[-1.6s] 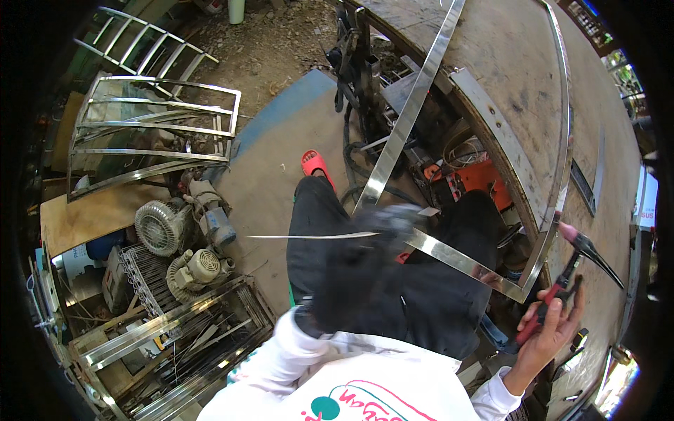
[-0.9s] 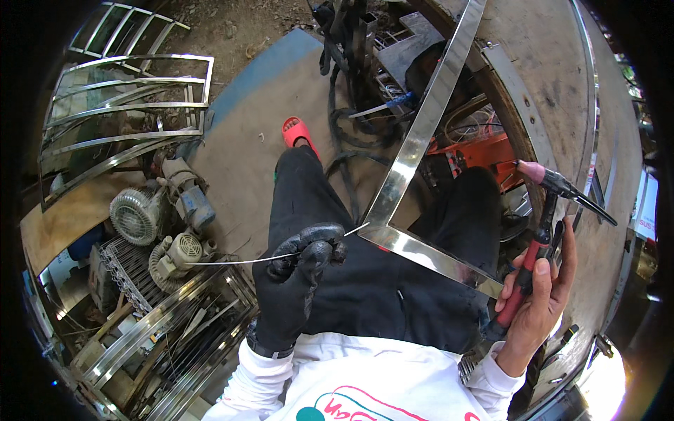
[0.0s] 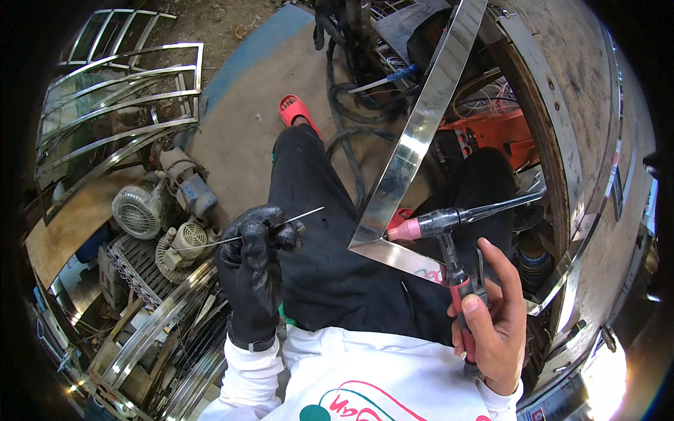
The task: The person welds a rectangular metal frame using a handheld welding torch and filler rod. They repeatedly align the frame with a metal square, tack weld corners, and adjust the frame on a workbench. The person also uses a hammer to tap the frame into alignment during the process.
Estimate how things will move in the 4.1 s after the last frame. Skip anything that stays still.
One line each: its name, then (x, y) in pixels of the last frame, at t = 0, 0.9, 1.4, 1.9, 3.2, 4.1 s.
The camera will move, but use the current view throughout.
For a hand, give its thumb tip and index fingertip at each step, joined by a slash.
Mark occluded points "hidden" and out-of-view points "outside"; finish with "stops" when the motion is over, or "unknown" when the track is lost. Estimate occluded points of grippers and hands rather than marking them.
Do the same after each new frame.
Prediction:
thin metal filler rod: (253, 234) (254, 238) (279, 281) (281, 284) (288, 300) (302, 307)
left hand: (242, 234)/(271, 212) (243, 245)/(267, 222) (330, 272)/(329, 250) (340, 275)/(337, 250) (343, 283)/(341, 254) (345, 291)/(343, 259)

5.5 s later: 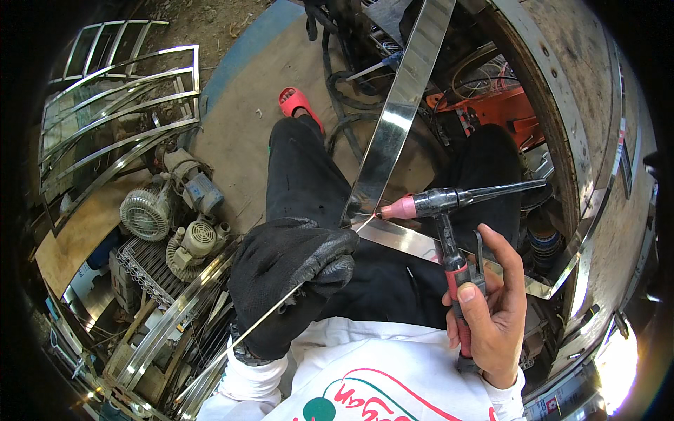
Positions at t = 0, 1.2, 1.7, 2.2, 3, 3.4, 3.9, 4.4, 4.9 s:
TIG welding torch with red handle and pink nozzle: (450, 250) (451, 250) (557, 253) (586, 315) (589, 314) (605, 319) (607, 306) (592, 303) (576, 300)
thin metal filler rod: (293, 292) (272, 292) (213, 289) (622, 168) (617, 191) (617, 191) (617, 191) (617, 191) (613, 170)
rectangular stainless steel frame: (423, 246) (423, 246) (423, 246) (423, 246) (476, 250) hidden (283, 285) (374, 238) (384, 243)
left hand: (339, 274)/(333, 240) (291, 260)/(288, 234) (306, 265)/(303, 240) (608, 190)/(591, 159) (454, 248)/(450, 240) outside (296, 250)/(304, 265) (396, 229)/(395, 236) (604, 186)/(593, 162)
right hand: (462, 287)/(480, 231) (464, 280)/(486, 222) (564, 283)/(568, 245) (585, 331)/(587, 310) (585, 327)/(583, 315) (601, 332)/(599, 322) (606, 323)/(602, 310) (588, 316)/(585, 304) (573, 314)/(571, 301)

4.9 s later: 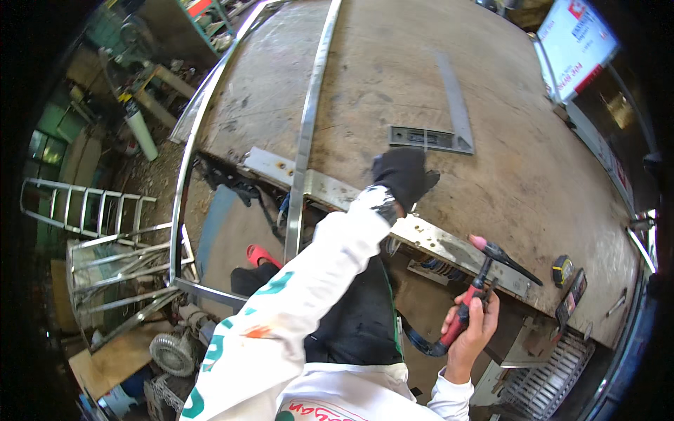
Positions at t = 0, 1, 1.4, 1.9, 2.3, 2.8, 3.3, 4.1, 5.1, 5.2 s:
TIG welding torch with red handle and pink nozzle: (477, 284) (352, 245) (328, 261) (289, 254) (269, 288) (260, 306) (260, 304) (259, 303) (363, 286) (358, 281)
thin metal filler rod: (425, 158) (209, 303) (192, 312) (171, 323) (182, 330) (183, 329) (184, 331) (184, 324) (207, 292) (207, 294)
left hand: (434, 176)/(413, 171) (220, 305)/(219, 295) (257, 336)/(260, 324) (196, 319)/(189, 314) (204, 327)/(198, 322) (205, 327)/(200, 321) (206, 329)/(199, 323) (201, 327)/(193, 322) (197, 292)/(203, 281) (198, 294)/(203, 284)
right hand: (479, 298)/(478, 288) (352, 280)/(373, 243) (311, 292)/(350, 239) (274, 278)/(308, 238) (266, 301)/(281, 263) (263, 321)/(272, 288) (263, 320)/(271, 287) (259, 318)/(273, 287) (356, 304)/(385, 257) (353, 297)/(382, 249)

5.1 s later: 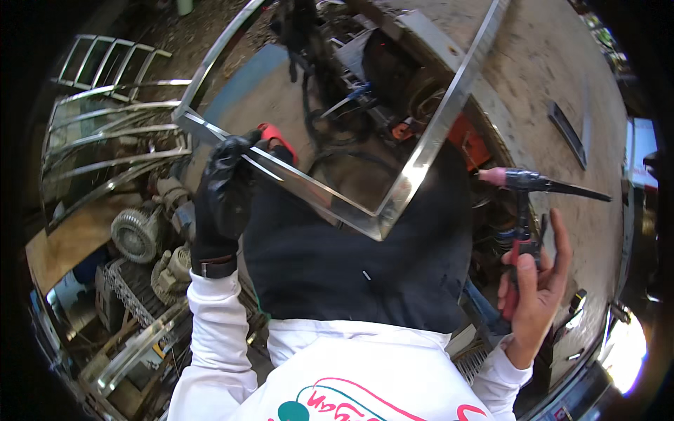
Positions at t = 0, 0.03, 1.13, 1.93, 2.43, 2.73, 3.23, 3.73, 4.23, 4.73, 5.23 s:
TIG welding torch with red handle and pink nozzle: (523, 234) (524, 227) (419, 165) (416, 165) (417, 164) (419, 163) (425, 161) (421, 164) (418, 166) stops
thin metal filler rod: (244, 156) (244, 159) (335, 196) (328, 193) (331, 194) (306, 198) (388, 291) (396, 290) stops
rectangular stainless steel frame: (282, 175) (280, 172) (278, 160) (276, 161) (275, 165) (284, 166) stops
left hand: (222, 152)/(237, 139) (222, 156)/(236, 142) (337, 233)/(346, 205) (335, 222)/(341, 221) (335, 230)/(347, 205) (333, 218)/(341, 193) (360, 293)/(392, 271) (368, 298)/(399, 273) (365, 301)/(397, 276) (380, 285)/(407, 249) (363, 297)/(400, 268)
right hand: (525, 253)/(551, 214) (530, 245)/(555, 206) (460, 162)/(428, 136) (456, 156)/(416, 128) (461, 160)/(423, 129) (460, 159)/(421, 129) (468, 164)/(430, 130) (459, 166)/(427, 132) (462, 165)/(431, 137) (458, 165)/(429, 137) (454, 166)/(433, 135)

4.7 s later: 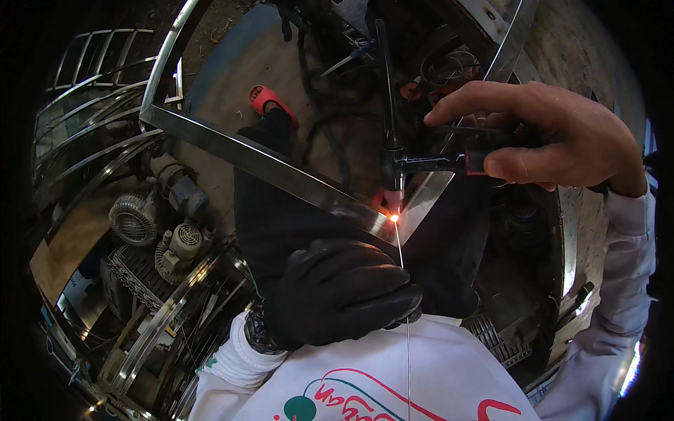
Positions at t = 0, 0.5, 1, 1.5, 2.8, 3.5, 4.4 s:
TIG welding torch with red handle and pink nozzle: (442, 163) (441, 164) (443, 164) (525, 114) (482, 215) (478, 222) (487, 228)
thin metal filler rod: (408, 314) (407, 313) (394, 316) (212, 263) (409, 318) stops
left hand: (391, 303)/(424, 270) (373, 316)/(416, 293) (377, 310)/(404, 295) (255, 258)/(240, 230) (378, 321)/(412, 302) (383, 318)/(415, 300) (386, 311)/(414, 299)
right hand: (496, 173)/(458, 126) (490, 173)/(462, 122) (509, 165)/(457, 122) (548, 139)/(527, 105) (508, 250)/(503, 183) (506, 260)/(500, 191) (501, 272)/(514, 207)

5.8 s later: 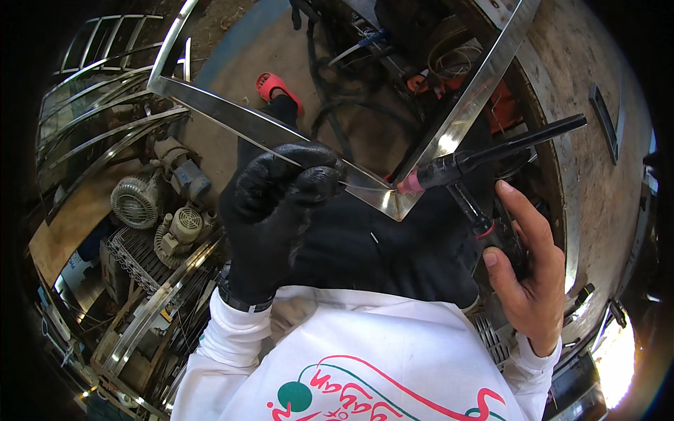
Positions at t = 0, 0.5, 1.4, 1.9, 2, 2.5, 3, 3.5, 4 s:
TIG welding torch with red handle and pink nozzle: (474, 216) (494, 210) (476, 220) (523, 193) (526, 193) (496, 208) (477, 217) (475, 218) (542, 196)
thin metal filler rod: (282, 157) (206, 127) (228, 155) (201, 167) (197, 166) (208, 153) (216, 154) (217, 155) (210, 148)
left hand: (319, 181)/(316, 154) (186, 150)/(183, 119) (224, 170)/(221, 138) (192, 172)/(193, 147) (186, 171)/(189, 144) (187, 160)/(195, 131) (198, 162)/(207, 130) (202, 161)/(209, 136) (186, 158)/(190, 126)
right hand: (492, 255)/(502, 189) (501, 248)/(523, 183) (491, 261)/(500, 196) (528, 237)/(552, 179) (529, 234)/(554, 180) (510, 248)/(524, 186) (498, 258)/(506, 193) (496, 260)/(497, 191) (546, 227)/(561, 179)

